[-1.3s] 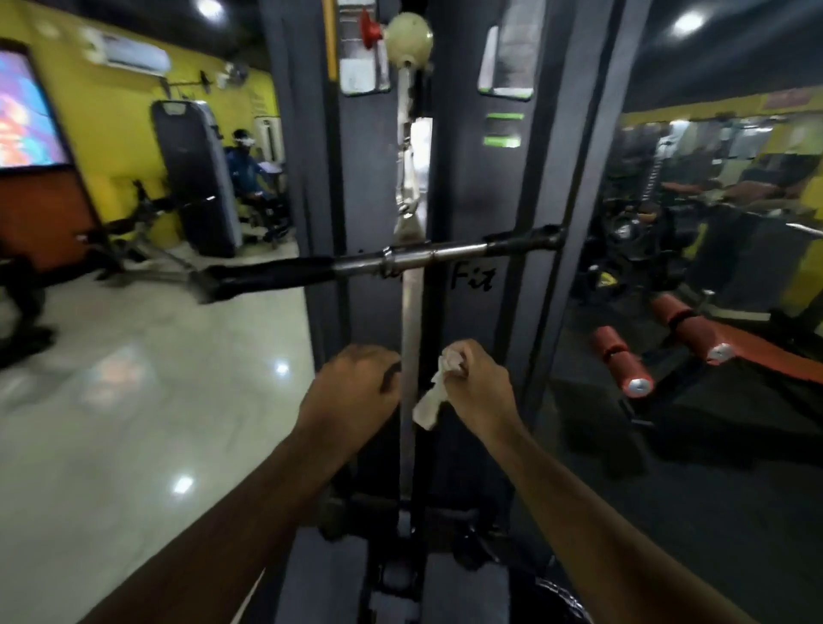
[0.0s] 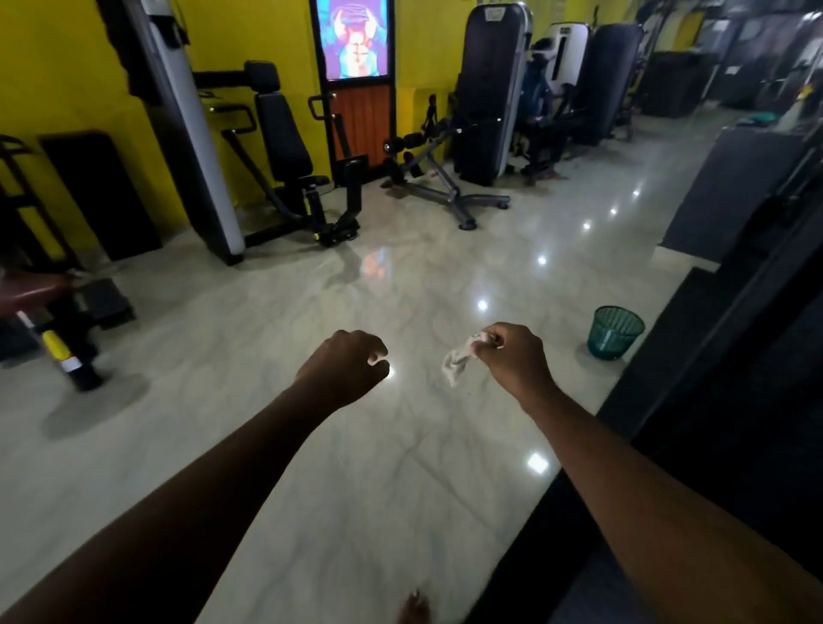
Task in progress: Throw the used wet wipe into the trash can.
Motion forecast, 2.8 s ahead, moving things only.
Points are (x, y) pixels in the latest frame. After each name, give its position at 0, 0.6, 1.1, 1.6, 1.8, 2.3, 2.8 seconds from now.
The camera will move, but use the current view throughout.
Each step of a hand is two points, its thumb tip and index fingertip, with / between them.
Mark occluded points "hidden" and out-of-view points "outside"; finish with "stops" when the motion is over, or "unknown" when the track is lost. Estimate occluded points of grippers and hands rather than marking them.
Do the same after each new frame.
crumpled white wet wipe: (462, 356) (538, 242) (603, 228) (637, 234) (644, 248) (636, 300) (634, 321)
left hand: (388, 352)/(390, 346) (493, 220)/(495, 221) (568, 204)/(571, 207) (613, 212)/(615, 216) (624, 227)/(626, 231) (628, 281)/(628, 285) (628, 302)/(628, 306)
right hand: (477, 337)/(480, 336) (551, 233)/(553, 239) (613, 225)/(612, 229) (647, 231)/(647, 233) (652, 247)/(652, 249) (643, 300)/(644, 303) (639, 321)/(640, 324)

